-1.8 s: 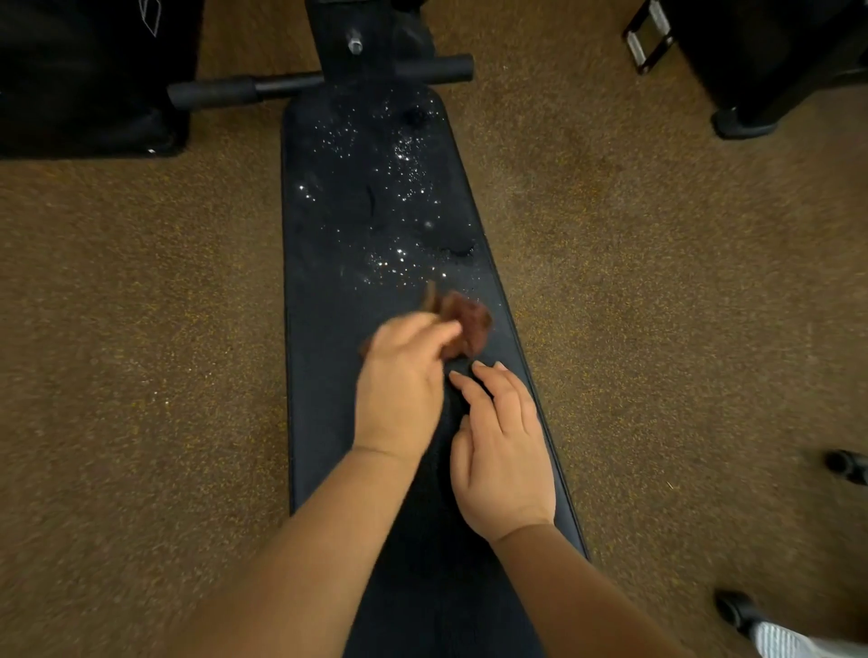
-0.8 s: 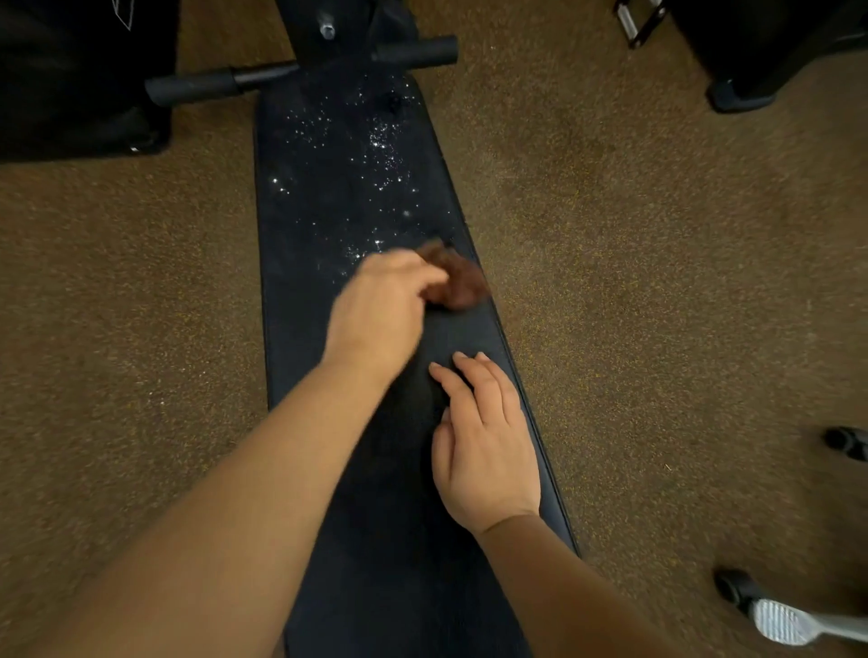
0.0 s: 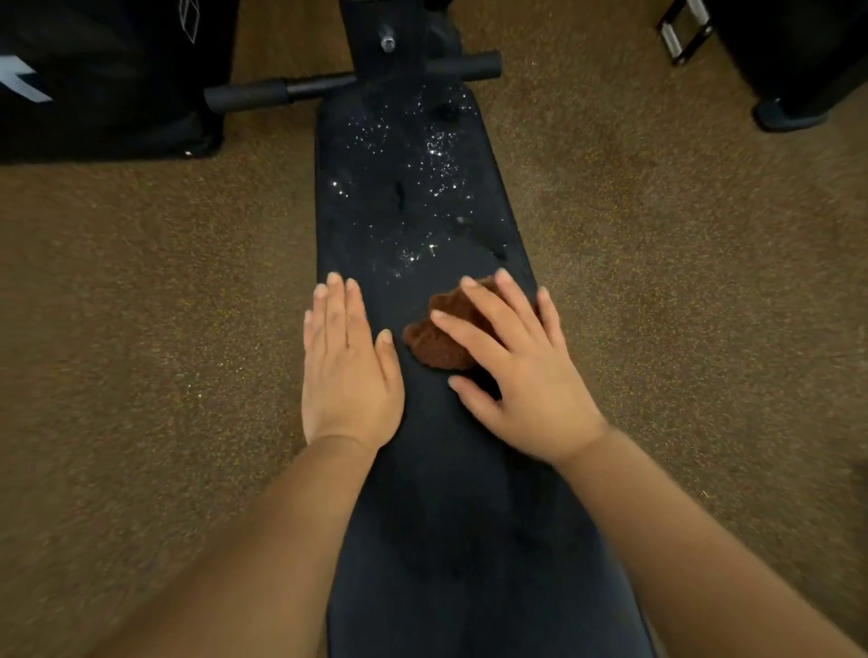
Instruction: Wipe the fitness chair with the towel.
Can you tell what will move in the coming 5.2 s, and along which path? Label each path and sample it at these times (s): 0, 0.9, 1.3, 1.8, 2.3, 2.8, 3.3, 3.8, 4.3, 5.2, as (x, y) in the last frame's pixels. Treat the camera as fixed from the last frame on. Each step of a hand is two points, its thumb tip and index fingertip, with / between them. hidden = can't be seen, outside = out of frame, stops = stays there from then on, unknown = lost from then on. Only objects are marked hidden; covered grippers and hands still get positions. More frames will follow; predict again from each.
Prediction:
small brown towel: (458, 326) (504, 232) (492, 274) (487, 272) (459, 250) (465, 245) (396, 269) (362, 230) (358, 241) (385, 215)
left hand: (378, 331)/(348, 280) (384, 334)/(372, 284) (384, 333)/(371, 282) (382, 333)/(370, 283) (381, 331)/(370, 282) (376, 339)/(344, 278) (392, 301)/(366, 246) (353, 255)/(338, 211) (336, 269)/(338, 226) (348, 240)/(367, 198)
right hand: (459, 374)/(443, 312) (515, 240)/(504, 223) (507, 278)/(495, 263) (506, 278)/(493, 262) (476, 256)/(465, 242) (482, 251)/(475, 238) (485, 240)/(466, 202) (480, 243)/(471, 219) stops

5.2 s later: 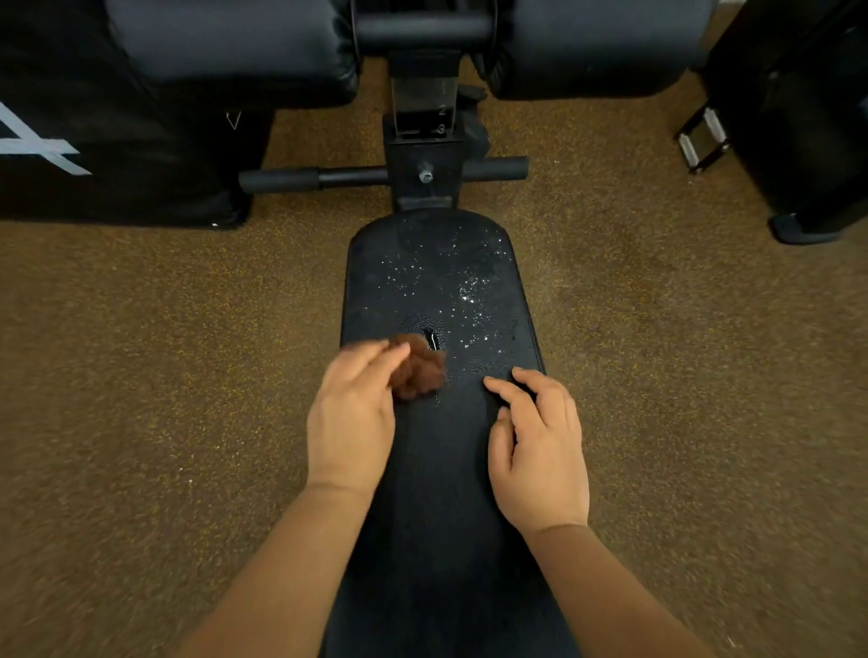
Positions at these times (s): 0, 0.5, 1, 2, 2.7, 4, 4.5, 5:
small brown towel: (412, 366) (429, 348) (436, 329) (454, 393) (493, 386) (506, 294) (463, 295) (443, 320)
left hand: (371, 391)/(395, 347) (388, 368)/(411, 334) (397, 355)/(420, 317) (432, 433)/(459, 393) (472, 402)/(497, 389) (408, 387)/(393, 338) stops
right hand: (510, 411)/(497, 379) (511, 410)/(498, 378) (508, 409)/(503, 372) (515, 409)/(508, 369) (531, 416)/(537, 360) (514, 323)/(507, 297) (469, 326)/(463, 300) (456, 350)/(443, 324)

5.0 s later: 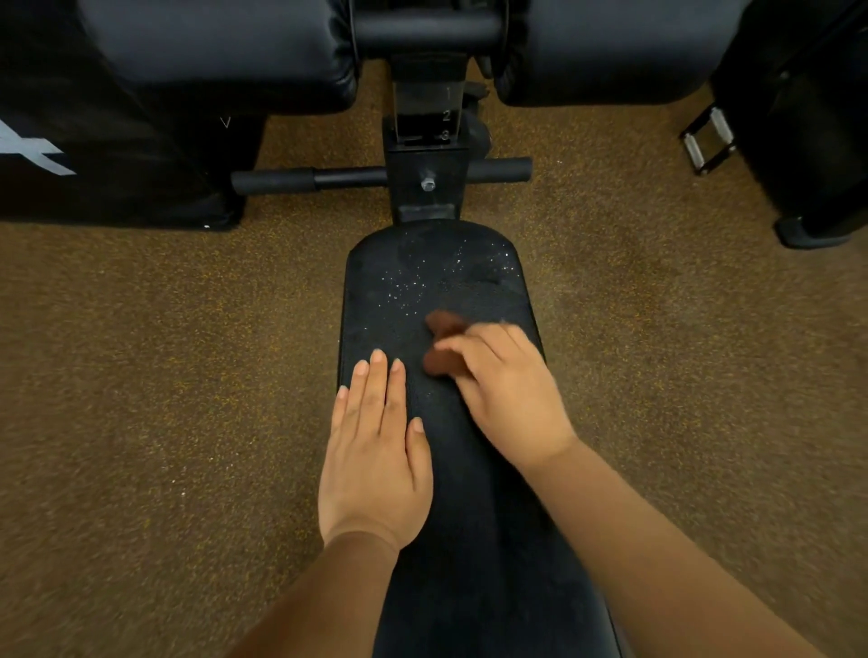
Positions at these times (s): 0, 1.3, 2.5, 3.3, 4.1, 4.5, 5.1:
small brown towel: (448, 342) (451, 283) (506, 249) (450, 275) (444, 255) (460, 295) (471, 294)
left hand: (412, 418)/(393, 364) (409, 359)/(400, 320) (406, 357)/(399, 321) (406, 358)/(401, 322) (406, 359)/(402, 321) (405, 359)/(402, 323) (439, 309)/(461, 285)
right hand: (461, 374)/(448, 346) (461, 311)/(450, 286) (520, 264)/(504, 248) (466, 295)/(449, 274) (455, 284)/(443, 259) (502, 375)/(495, 330) (493, 373)/(482, 336)

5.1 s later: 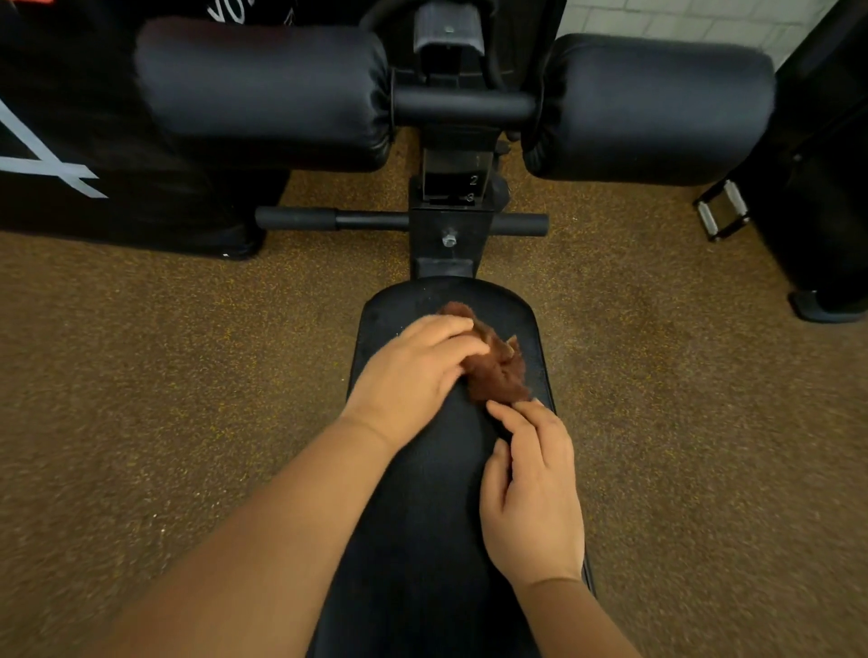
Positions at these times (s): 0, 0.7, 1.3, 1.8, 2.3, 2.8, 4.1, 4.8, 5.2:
small brown towel: (487, 360) (457, 287) (454, 290) (402, 311) (409, 326) (423, 327) (523, 430) (422, 612) (621, 513)
left hand: (452, 371)/(477, 349) (422, 280)/(442, 257) (409, 285)/(437, 270) (362, 307)/(380, 282) (368, 325)/(385, 298) (381, 326)/(397, 298) (416, 460)/(411, 397) (402, 448)/(416, 400) (432, 464)/(424, 405)
right hand: (505, 446)/(496, 404) (503, 447)/(485, 413) (500, 442)/(483, 415) (499, 444)/(484, 418) (497, 445)/(484, 416) (496, 444)/(483, 418) (548, 460)/(533, 425) (455, 641)/(422, 601) (618, 508)/(611, 484)

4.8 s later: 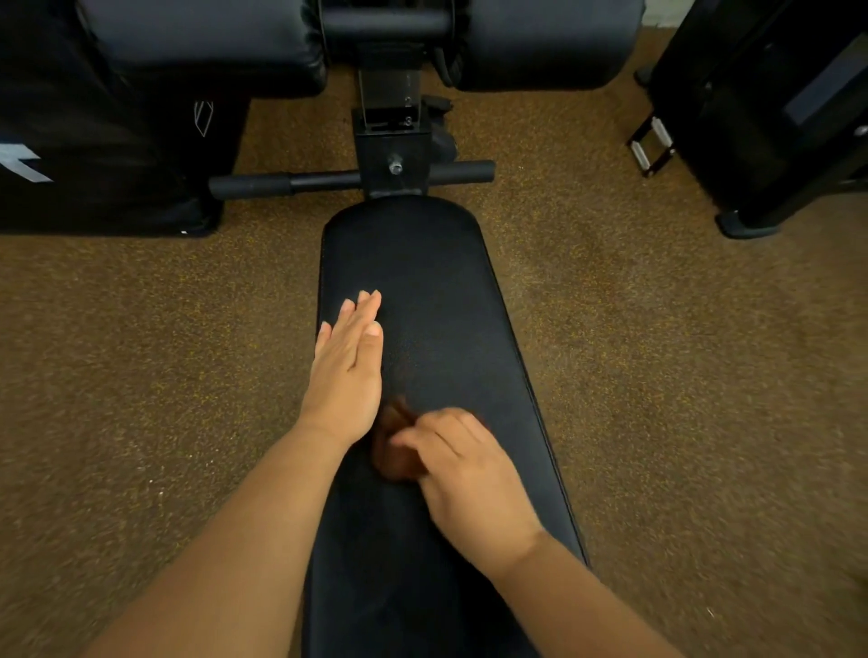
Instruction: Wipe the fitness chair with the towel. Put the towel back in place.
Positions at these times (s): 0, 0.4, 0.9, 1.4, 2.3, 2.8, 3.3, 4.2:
small brown towel: (400, 442) (558, 358) (463, 342) (393, 353) hidden hidden hidden outside
left hand: (368, 322)/(377, 289) (394, 326)/(384, 286) (442, 311)/(442, 294) (377, 304)/(340, 238) unknown
right hand: (430, 462)/(401, 441) (556, 356)/(550, 341) (489, 317)/(452, 312) (424, 347)/(431, 319) unknown

